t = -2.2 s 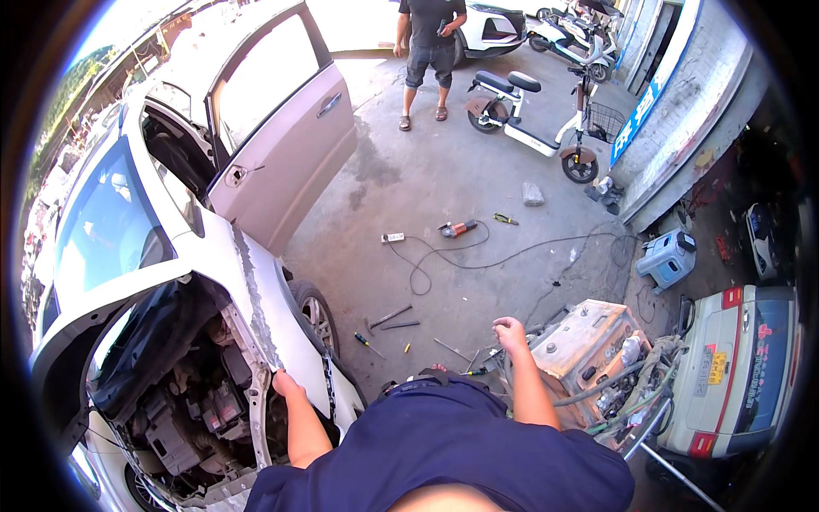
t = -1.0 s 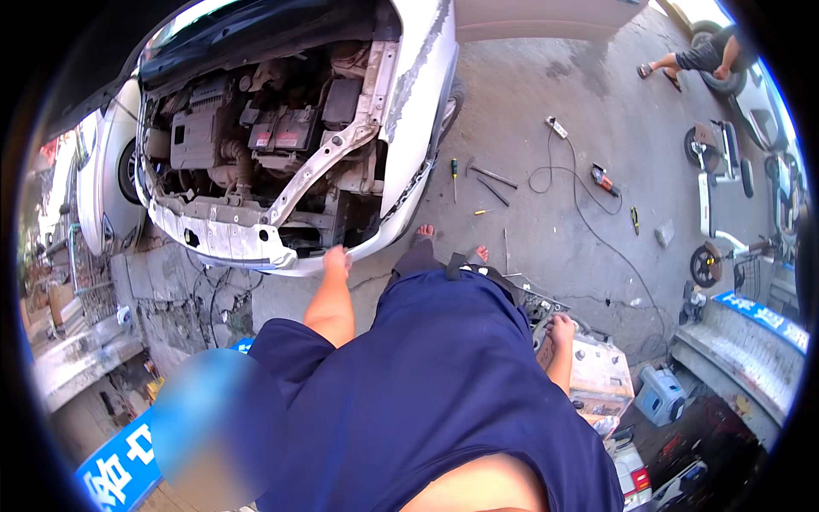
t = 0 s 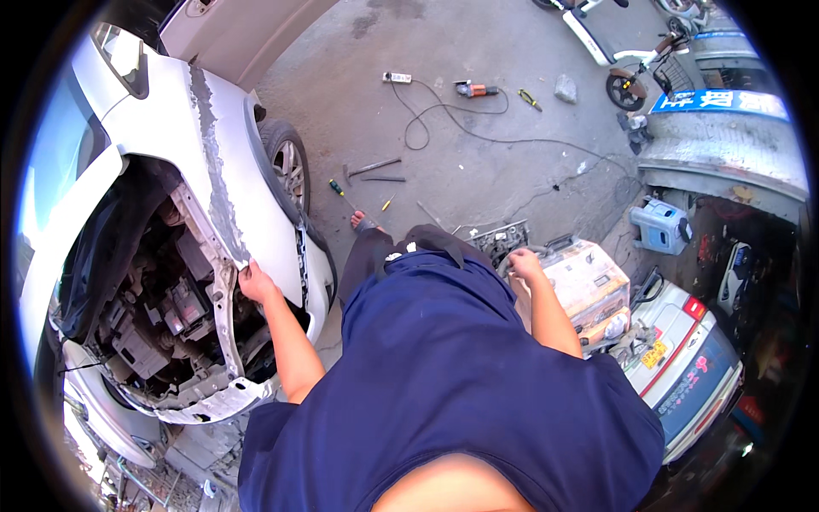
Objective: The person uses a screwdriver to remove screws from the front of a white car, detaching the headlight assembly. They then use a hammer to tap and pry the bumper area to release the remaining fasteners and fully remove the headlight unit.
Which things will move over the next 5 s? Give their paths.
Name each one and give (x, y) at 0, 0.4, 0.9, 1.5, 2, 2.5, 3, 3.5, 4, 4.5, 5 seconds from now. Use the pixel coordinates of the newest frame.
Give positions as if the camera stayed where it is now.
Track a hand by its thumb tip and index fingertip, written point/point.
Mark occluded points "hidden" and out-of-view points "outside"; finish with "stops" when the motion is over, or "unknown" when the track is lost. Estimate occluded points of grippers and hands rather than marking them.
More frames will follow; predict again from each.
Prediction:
left hand: (250, 260)/(250, 262) (250, 276)/(248, 284) (303, 282)/(290, 283) (356, 276)/(351, 274) (360, 290)/(357, 291) (378, 281)/(374, 283) (340, 268)/(336, 268) (298, 286)/(295, 283) (299, 405)/(294, 404) (256, 385)/(249, 381) (218, 361)/(202, 359)
right hand: (511, 256)/(508, 257) (516, 222)/(513, 225) (491, 112)/(492, 111) (480, 100)/(480, 95) (490, 104)/(488, 97) (482, 99)/(480, 90) (524, 171)/(530, 170) (514, 178)/(517, 170) (464, 197)/(464, 192) (478, 275)/(479, 267) (488, 376)/(487, 378)

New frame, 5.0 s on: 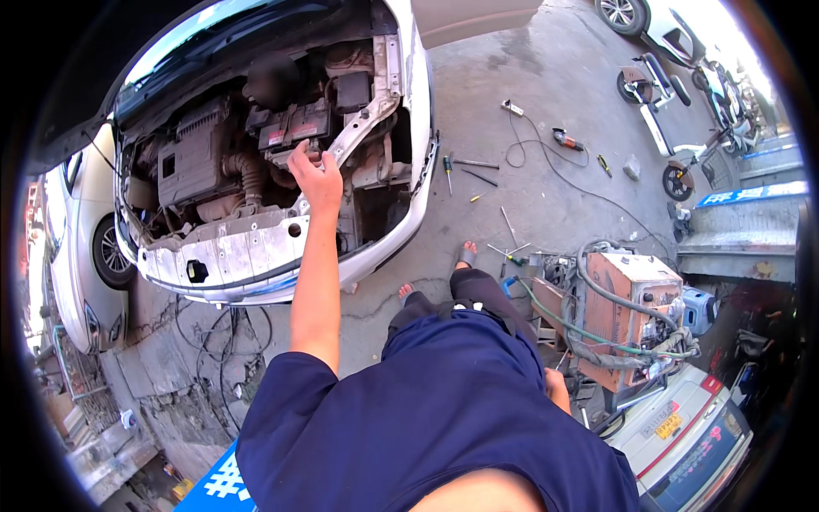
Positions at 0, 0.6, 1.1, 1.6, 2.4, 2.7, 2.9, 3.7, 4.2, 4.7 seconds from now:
left hand: (324, 156)/(309, 142) (344, 83)/(333, 79) (352, 308)/(346, 311) (340, 220)/(340, 221) (402, 117)/(406, 116) (389, 126)/(390, 123) (372, 186)/(361, 183) (346, 330)/(342, 332) (371, 403)/(372, 401) (326, 317)/(326, 316)
right hand: (541, 368)/(539, 370) (538, 295)/(538, 297) (555, 241)/(552, 244) (544, 216)/(541, 219) (596, 251)/(594, 253) (583, 224)/(584, 226) (581, 218)/(579, 217) (537, 199)/(528, 193) (508, 236)/(500, 226) (547, 305)/(544, 298)

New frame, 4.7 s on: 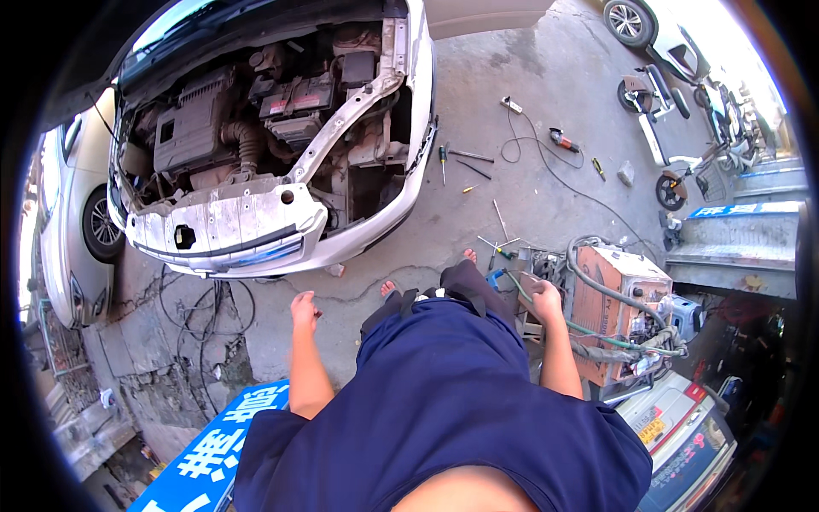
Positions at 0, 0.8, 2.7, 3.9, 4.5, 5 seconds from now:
left hand: (311, 292)/(311, 292) (359, 220)/(357, 215) (386, 106)/(376, 96) (381, 106)/(372, 98) (382, 139)/(371, 136) (393, 149)/(364, 141)
right hand: (536, 293)/(534, 286) (543, 249)/(537, 242) (573, 207)/(570, 208) (571, 220)/(567, 221) (563, 201)/(559, 203) (510, 206)/(511, 211)

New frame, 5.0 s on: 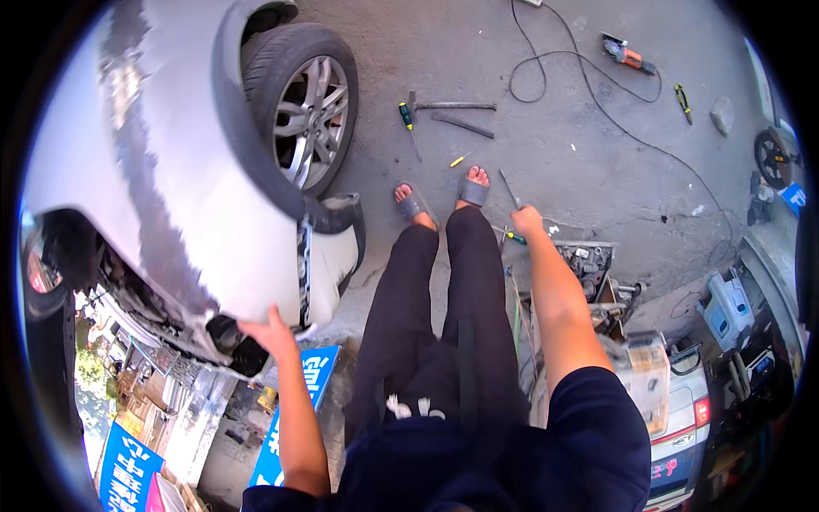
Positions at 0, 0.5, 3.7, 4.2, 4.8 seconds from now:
flat dark metal pry bar: (462, 124) (456, 122) (241, 290) (242, 281) hidden
left hand: (271, 305)/(240, 311) (235, 342)/(225, 348) (242, 275)/(244, 271) (251, 278)/(254, 272) (247, 281)/(244, 271)
right hand: (512, 210)/(517, 211) (479, 130)/(482, 129) (149, 281)/(140, 263) unknown

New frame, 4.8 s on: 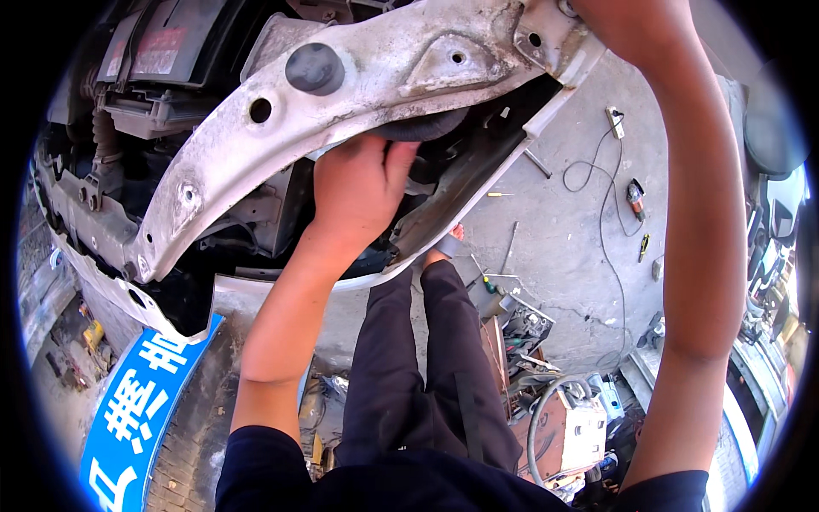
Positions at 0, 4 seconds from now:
left hand: (422, 142)/(402, 123) (399, 338)/(378, 317)

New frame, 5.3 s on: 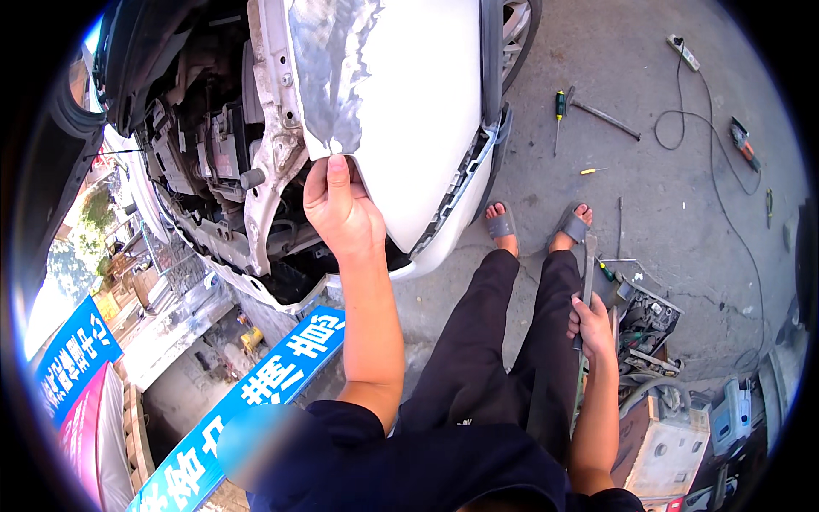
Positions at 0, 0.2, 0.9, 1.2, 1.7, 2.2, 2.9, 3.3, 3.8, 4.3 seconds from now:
flat dark metal pry bar: (585, 289) (574, 283) (621, 218) (639, 215) (641, 197) stops
metal-handled hammer: (603, 116) (603, 116) (603, 116) (603, 116) (600, 113) (584, 145) (435, 318) (354, 285) (375, 289) (392, 329)
left hand: (334, 162)/(338, 151) (328, 158)/(335, 153) (273, 173)/(274, 149) (243, 186)/(237, 173) (276, 178)/(234, 185) (254, 209)/(245, 201) (290, 227)/(289, 198) (363, 44)/(374, 16) (312, 224)/(299, 216) (338, 189)/(334, 194)
right hand: (574, 300)/(574, 299) (567, 299)/(563, 287) (622, 210)/(615, 216) (633, 229)/(627, 232) (614, 128)/(615, 123) (578, 161)/(571, 176) (461, 296)/(406, 307) (342, 232)/(324, 247) (372, 236)/(355, 251) (396, 279)/(375, 296)

